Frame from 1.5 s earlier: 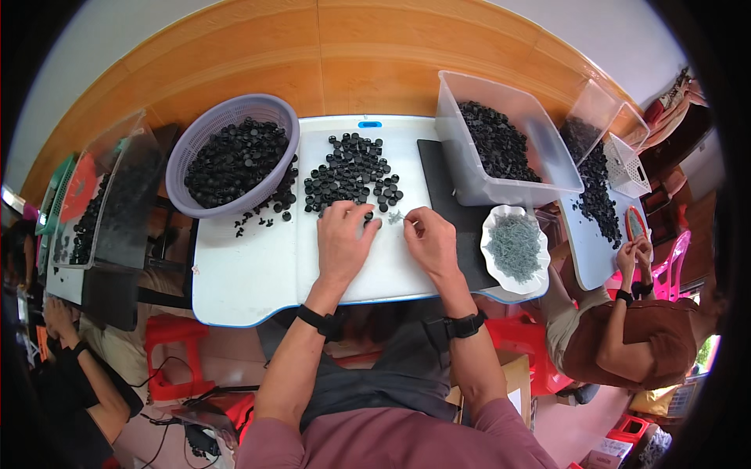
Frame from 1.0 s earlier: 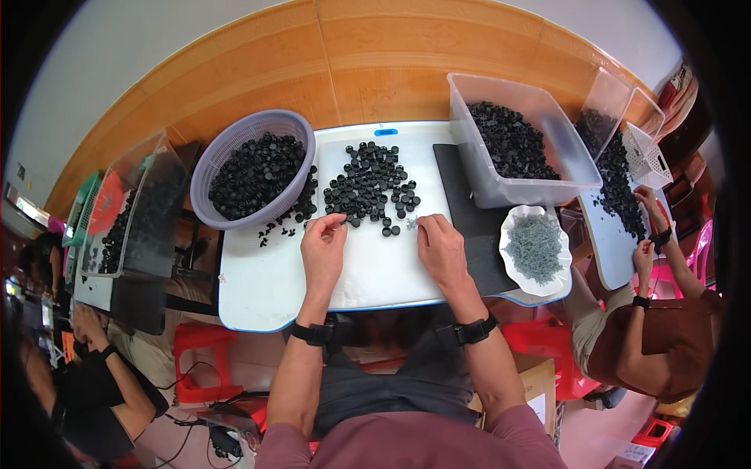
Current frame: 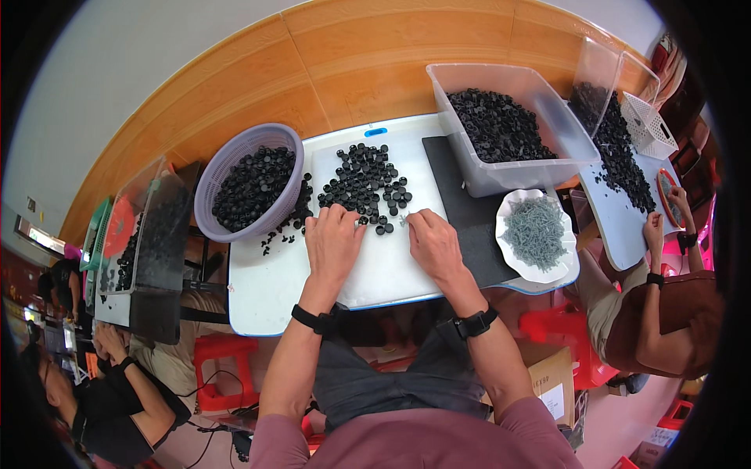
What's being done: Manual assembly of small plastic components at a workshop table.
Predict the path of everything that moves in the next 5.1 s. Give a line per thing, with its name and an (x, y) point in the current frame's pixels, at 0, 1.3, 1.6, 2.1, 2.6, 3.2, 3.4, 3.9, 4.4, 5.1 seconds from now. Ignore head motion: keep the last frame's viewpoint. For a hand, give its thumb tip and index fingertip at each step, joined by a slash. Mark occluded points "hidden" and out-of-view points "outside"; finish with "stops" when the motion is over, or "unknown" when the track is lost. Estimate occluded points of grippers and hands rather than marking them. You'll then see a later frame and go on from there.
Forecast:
small black plastic insert: hidden (365, 240) (361, 243) (368, 245) (372, 246) (373, 249) (375, 250) (376, 247) (377, 247) (395, 236)
thin grey plastic pin: hidden hidden hidden (393, 239) (378, 247) (379, 250) (381, 249) (381, 244) (383, 245) (395, 229)
left hand: (361, 230)/(356, 219) (361, 250)/(358, 236) (364, 250)/(362, 236) (372, 251)/(366, 242) (373, 254)/(368, 243) (375, 255)/(370, 243) (376, 256)/(373, 245) (377, 255)/(371, 242) (376, 253)/(372, 241) (368, 247)/(364, 228)
right hand: (415, 226)/(411, 222) (411, 232)/(406, 227) (411, 231)/(407, 227) (399, 239)/(397, 236) (387, 247)/(383, 241) (386, 249)/(382, 241) (385, 248)/(385, 241) (387, 246)/(384, 240) (385, 248)/(381, 242) (396, 234)/(395, 224)

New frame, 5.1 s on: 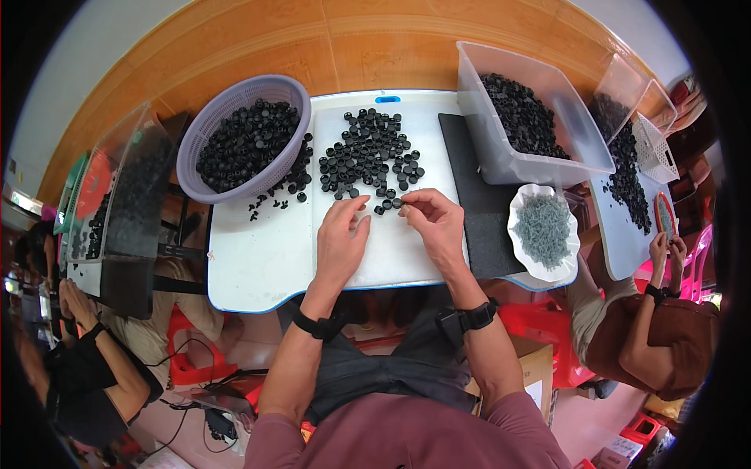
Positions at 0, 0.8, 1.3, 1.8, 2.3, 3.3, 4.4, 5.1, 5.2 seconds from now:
small black plastic insert: (401, 212) (385, 220) hidden hidden hidden hidden hidden hidden hidden
left hand: (369, 221)/(367, 200) (378, 226)/(374, 209) (379, 228)/(375, 210) (380, 228)/(374, 213) (378, 228)/(370, 215) (382, 231)/(377, 215) stops
right hand: (403, 211)/(402, 200) (392, 219)/(389, 208) (390, 223)/(388, 212) (388, 224)/(386, 214) (387, 224)/(386, 215) stops

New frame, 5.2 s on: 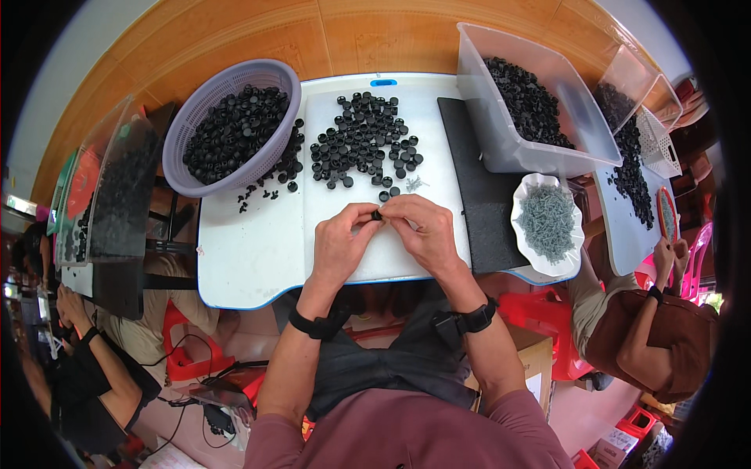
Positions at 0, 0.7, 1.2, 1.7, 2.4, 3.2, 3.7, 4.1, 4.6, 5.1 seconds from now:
small black plastic insert: hidden hidden hidden hidden hidden hidden (328, 176) (342, 179) (367, 205) (369, 206)
left hand: (378, 223)/(373, 209) (377, 223)/(372, 207) (377, 221)/(374, 208) (375, 220)/(374, 210) (380, 230)/(380, 210) (261, 151)/(250, 126) (333, 183)/(329, 172) (346, 187)/(342, 177) (371, 213)/(367, 195) (373, 215)/(371, 199)
right hand: (390, 215)/(386, 209) (386, 221)/(381, 215) (386, 221)/(380, 214) (392, 210)/(387, 196) (394, 207)/(387, 195) (405, 193)/(404, 186) (406, 193)/(405, 186) (424, 184)/(423, 177) (435, 183)/(436, 178) (434, 179)/(434, 178)

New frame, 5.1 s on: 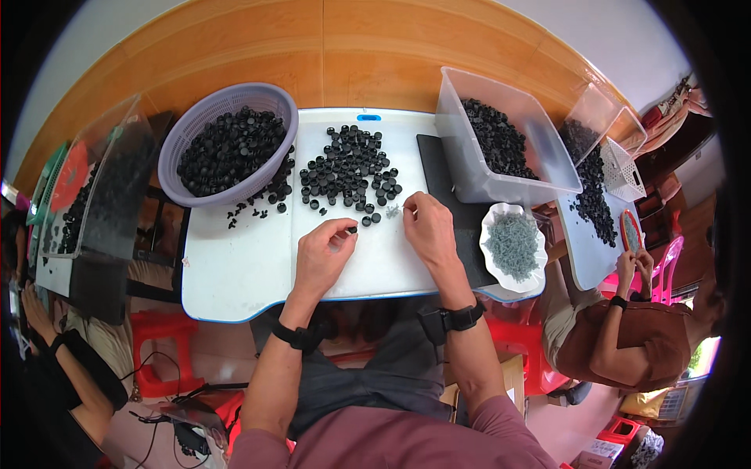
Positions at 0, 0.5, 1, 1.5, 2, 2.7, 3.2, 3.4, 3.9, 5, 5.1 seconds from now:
small black plastic insert: (351, 230) (355, 234) (354, 235) (353, 234) (352, 234) (359, 240) (368, 233) (388, 223) (381, 225) hidden hidden
thin grey plastic pin: (402, 209) (366, 224) (359, 235) (359, 235) (360, 232) (354, 240) (366, 228) (388, 217) (383, 219) hidden hidden
round black plastic cap: (366, 222) (366, 222) (366, 222) (366, 222) (366, 222) (366, 222) (366, 222) (366, 222) (359, 223) (356, 232) (355, 233)
left hand: (354, 238)/(353, 224) (356, 241)/(356, 228) (355, 243)/(354, 230) (353, 241)/(351, 229) (355, 242)/(352, 230) (357, 246)/(354, 233) (319, 226)/(319, 209) (331, 225)/(334, 210) (361, 236)/(355, 220) (356, 241)/(351, 224) (354, 242)/(350, 225)
right hand: (409, 208)/(410, 207) (372, 226)/(370, 221) (361, 235)/(362, 229) (362, 237)/(363, 231) (365, 234)/(364, 228) (363, 241)/(361, 230) (371, 231)/(367, 224) (387, 223)/(385, 215) (383, 225)/(386, 213) (365, 238)/(365, 228) (365, 237)/(365, 228)

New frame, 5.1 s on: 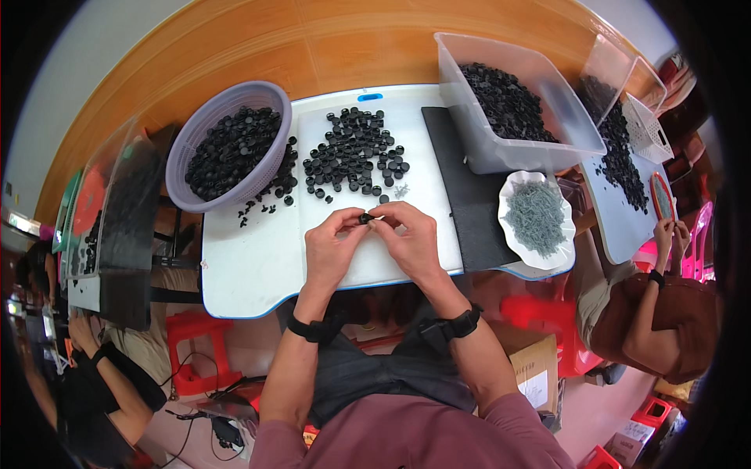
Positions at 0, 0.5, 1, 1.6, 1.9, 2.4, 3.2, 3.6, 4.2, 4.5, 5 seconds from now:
round black plastic cap: (365, 218) (363, 218) (365, 220) (365, 222) (365, 222) (361, 218) (362, 220) (361, 221) (357, 219) (348, 222) hidden
left hand: (366, 227)/(361, 210) (363, 227)/(358, 212) (365, 228)/(360, 213) (366, 231)/(361, 215) (367, 230)/(362, 216) (365, 227)/(362, 210) (365, 231)/(362, 215) (366, 229)/(364, 216) (360, 227)/(359, 216) (350, 226)/(348, 216) (310, 185)/(307, 168)
right hand: (375, 221)/(374, 211) (375, 221)/(373, 213) (377, 221)/(374, 215) (379, 223)/(375, 217) (379, 223)/(375, 217) (374, 224)/(368, 216) (372, 222)/(371, 217) (372, 224)/(371, 217) (369, 220)/(369, 215) (382, 221)/(380, 218) (410, 197)/(410, 192)

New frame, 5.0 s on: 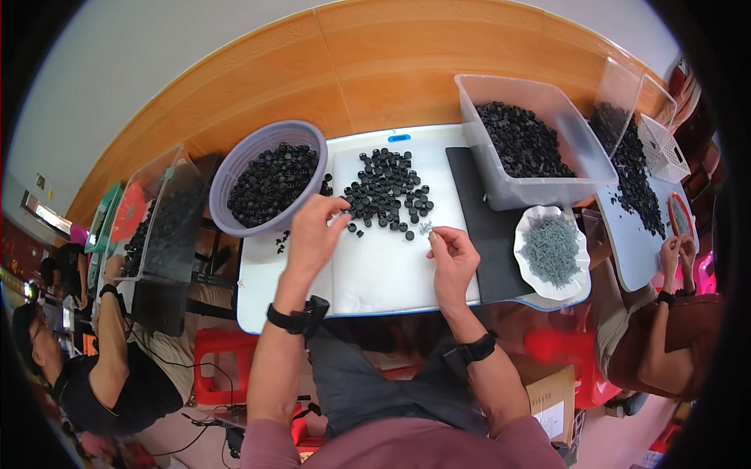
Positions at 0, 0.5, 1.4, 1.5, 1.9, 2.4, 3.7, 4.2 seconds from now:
small black plastic insert: (359, 233) (371, 240) (390, 250) stops
thin grey plastic pin: hidden hidden hidden hidden (437, 234) (433, 240) (396, 256) (397, 253)
left hand: (344, 220)/(342, 204) (369, 242)/(365, 236) (395, 257)/(393, 248) stops
right hand: (434, 234)/(435, 229) (445, 227)/(445, 225) (443, 231)/(443, 228) (444, 231)/(443, 225) (449, 229)/(447, 221) (444, 240)/(442, 235) (400, 255)/(399, 249) (397, 256)/(399, 252)

